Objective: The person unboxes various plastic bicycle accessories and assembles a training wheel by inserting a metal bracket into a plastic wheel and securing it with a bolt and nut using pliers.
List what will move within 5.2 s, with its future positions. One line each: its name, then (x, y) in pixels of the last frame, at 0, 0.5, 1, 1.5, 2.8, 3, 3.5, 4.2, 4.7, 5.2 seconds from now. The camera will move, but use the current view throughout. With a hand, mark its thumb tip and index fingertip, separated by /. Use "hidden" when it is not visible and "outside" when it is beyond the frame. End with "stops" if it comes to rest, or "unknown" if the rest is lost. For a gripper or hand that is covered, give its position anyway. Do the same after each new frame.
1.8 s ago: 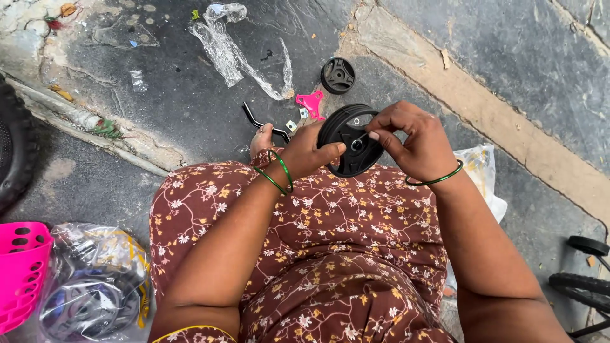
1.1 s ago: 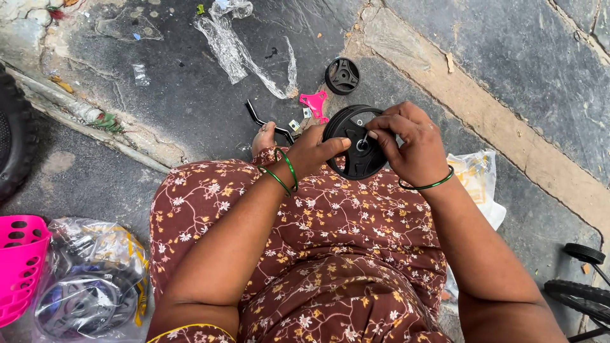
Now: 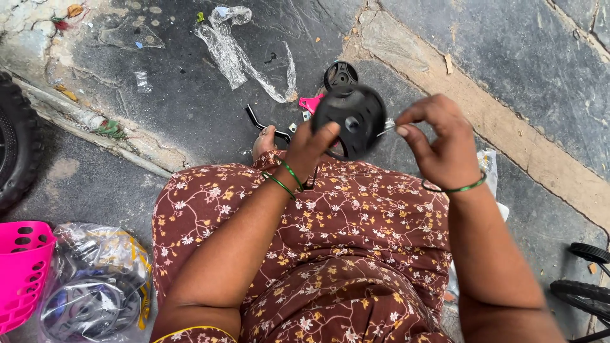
black training wheel with metal bracket: (351, 123) (327, 100) (335, 112) (338, 114) (349, 111) (345, 123) (339, 121) (335, 122) (348, 129) (319, 145)
small metal cotter pin: (386, 131) (365, 120) (363, 114) (353, 121) (360, 104) (349, 119) (341, 121) (338, 125) (350, 133) hidden
left hand: (333, 127)/(340, 125) (312, 121)/(317, 108) (315, 125)/(330, 110) (317, 130)/(334, 115) (332, 144)/(335, 106) (325, 135)/(334, 114) (326, 131)/(325, 114) (330, 140)/(318, 118) (326, 162)/(327, 126) (315, 149)/(303, 125)
right hand: (399, 129)/(403, 125) (378, 126)/(383, 123) (376, 122)/(381, 118) (366, 128)/(371, 124) (373, 114)/(367, 97) (371, 124)/(357, 114) (360, 126)/(356, 112) (341, 135)/(357, 103) (346, 147)/(370, 91) (435, 113)/(464, 79)

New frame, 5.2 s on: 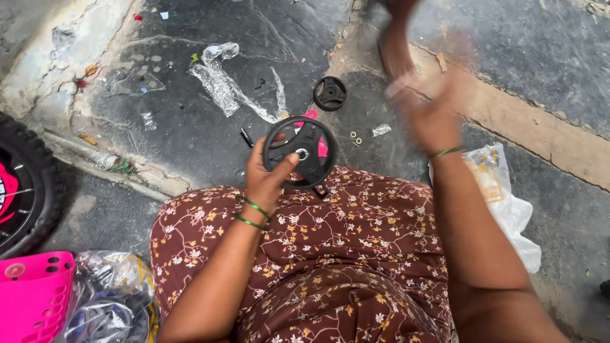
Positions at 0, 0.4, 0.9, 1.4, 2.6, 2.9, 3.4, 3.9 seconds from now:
black training wheel with metal bracket: (300, 153) (291, 165) (275, 211) (270, 199) (248, 218) (243, 226) (233, 236) (234, 244)
long screwdriver with pink handle: hidden hidden (319, 169) (298, 173) (305, 171) (260, 195) (256, 204) (257, 211)
left hand: (295, 157)/(284, 136) (282, 164)/(283, 141) (274, 197)/(283, 179) (236, 145)/(266, 165) (226, 206)/(237, 196) (228, 214)/(231, 197) (239, 248)/(202, 205) (232, 253)/(205, 215)
right hand: (416, 108)/(438, 71) (524, 46)/(533, 44) (302, 183)/(291, 178) (285, 190)/(287, 188) (276, 182)/(262, 173) (247, 218)/(239, 205) (243, 219)/(238, 208) (245, 226)/(240, 216)

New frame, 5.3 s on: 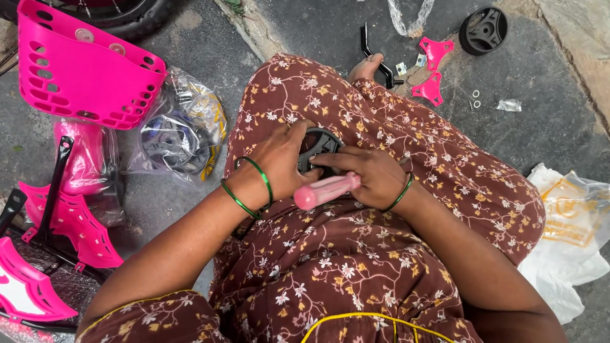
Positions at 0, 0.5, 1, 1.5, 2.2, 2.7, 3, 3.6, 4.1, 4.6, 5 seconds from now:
black training wheel with metal bracket: (318, 155) (321, 160) (320, 169) (320, 167) (324, 161) (319, 143) (317, 145) (321, 145) stops
long screwdriver with pink handle: (355, 181) (353, 196) (414, 132) (523, 155) (424, 220) (419, 205) (431, 191) (448, 173) stops
left hand: (316, 176)/(307, 121) (315, 179)/(307, 127) (319, 182)/(307, 132) (318, 174)/(306, 123) (318, 171)/(322, 121) (315, 153)/(315, 102) stops
right hand: (345, 182)/(320, 159) (331, 195)/(322, 163) (384, 143)/(396, 138) (535, 149)/(525, 135) (426, 227)/(417, 207) (425, 215)/(416, 201) (424, 199)/(416, 172) (438, 186)/(425, 159) (437, 188)/(424, 161) (438, 191)/(424, 161) (447, 183)/(418, 153)

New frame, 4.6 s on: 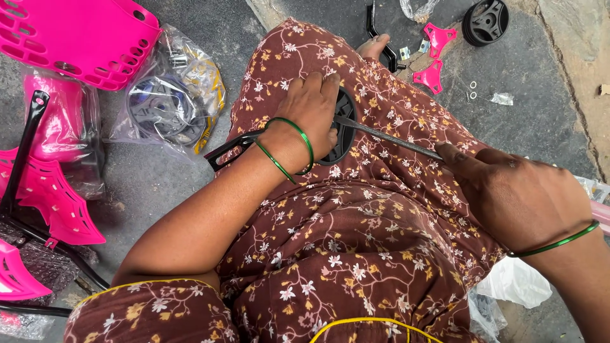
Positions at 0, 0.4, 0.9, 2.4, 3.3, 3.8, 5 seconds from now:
black training wheel with metal bracket: (337, 127) (338, 128) (341, 129) (342, 136) (340, 140) (341, 142) (340, 132)
long screwdriver with pink handle: (472, 169) (472, 167) (457, 157) (466, 184) (498, 117) (495, 143) (444, 174)
left hand: (329, 136)/(334, 76) (327, 137)/(334, 77) (329, 137)/(339, 79) (329, 141)/(351, 78) (331, 146)/(359, 89) (333, 149)/(362, 87) (334, 144)/(338, 73)
right hand: (460, 186)/(447, 153) (473, 178)/(442, 144) (441, 166)/(412, 144) (416, 188)/(391, 140) (387, 144)/(362, 113) (371, 139)/(381, 120) (390, 149)/(403, 140)

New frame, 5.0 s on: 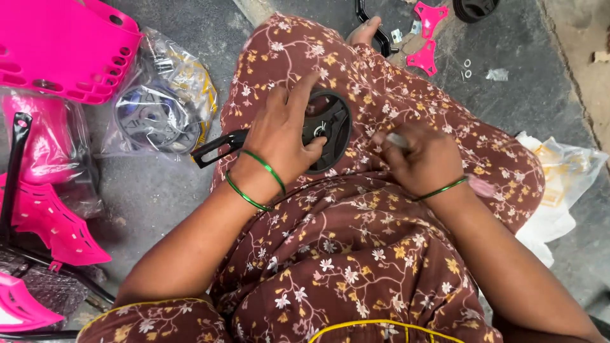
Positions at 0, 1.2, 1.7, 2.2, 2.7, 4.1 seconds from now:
black training wheel with metal bracket: (322, 131) hidden hidden outside (481, 125) (352, 146)
long screwdriver with pink handle: (434, 162) hidden (585, 224) (561, 200) (520, 158) (427, 179)
left hand: (318, 143)/(313, 70) outside outside (359, 47)/outside (453, 194)/(491, 43) (337, 146)/(318, 76)

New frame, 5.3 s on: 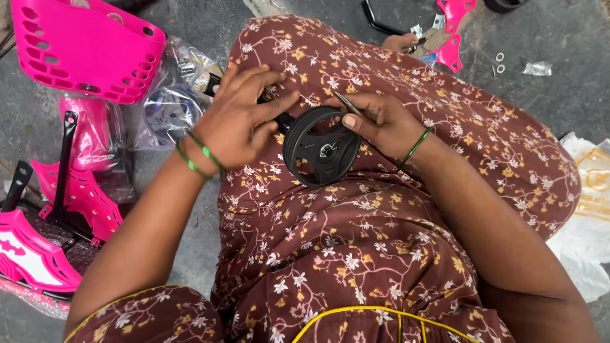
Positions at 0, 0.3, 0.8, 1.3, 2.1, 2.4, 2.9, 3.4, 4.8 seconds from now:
black training wheel with metal bracket: (323, 148) (328, 151) (332, 145) (335, 144) (336, 139) (336, 136) (335, 136) (331, 143) (337, 140)
long screwdriver with pink handle: (391, 148) (391, 147) (395, 143) (435, 200) (410, 189) (409, 186) (443, 200) (451, 205) (478, 156)
left hand: (273, 130)/(300, 98) (315, 162)/(328, 91) (324, 157)/(327, 100) (326, 154)/(331, 100) (326, 152)/(333, 99) (326, 151)/(331, 97) (324, 150)/(328, 96) (321, 155)/(324, 101) (331, 158)/(336, 107)
right hand: (343, 122)/(328, 105) (343, 121)/(329, 107) (354, 118)/(344, 96) (377, 168)/(368, 158) (342, 160)/(348, 145) (340, 154)/(352, 139) (362, 165)/(355, 131) (361, 166)/(351, 129) (345, 159)/(375, 150)

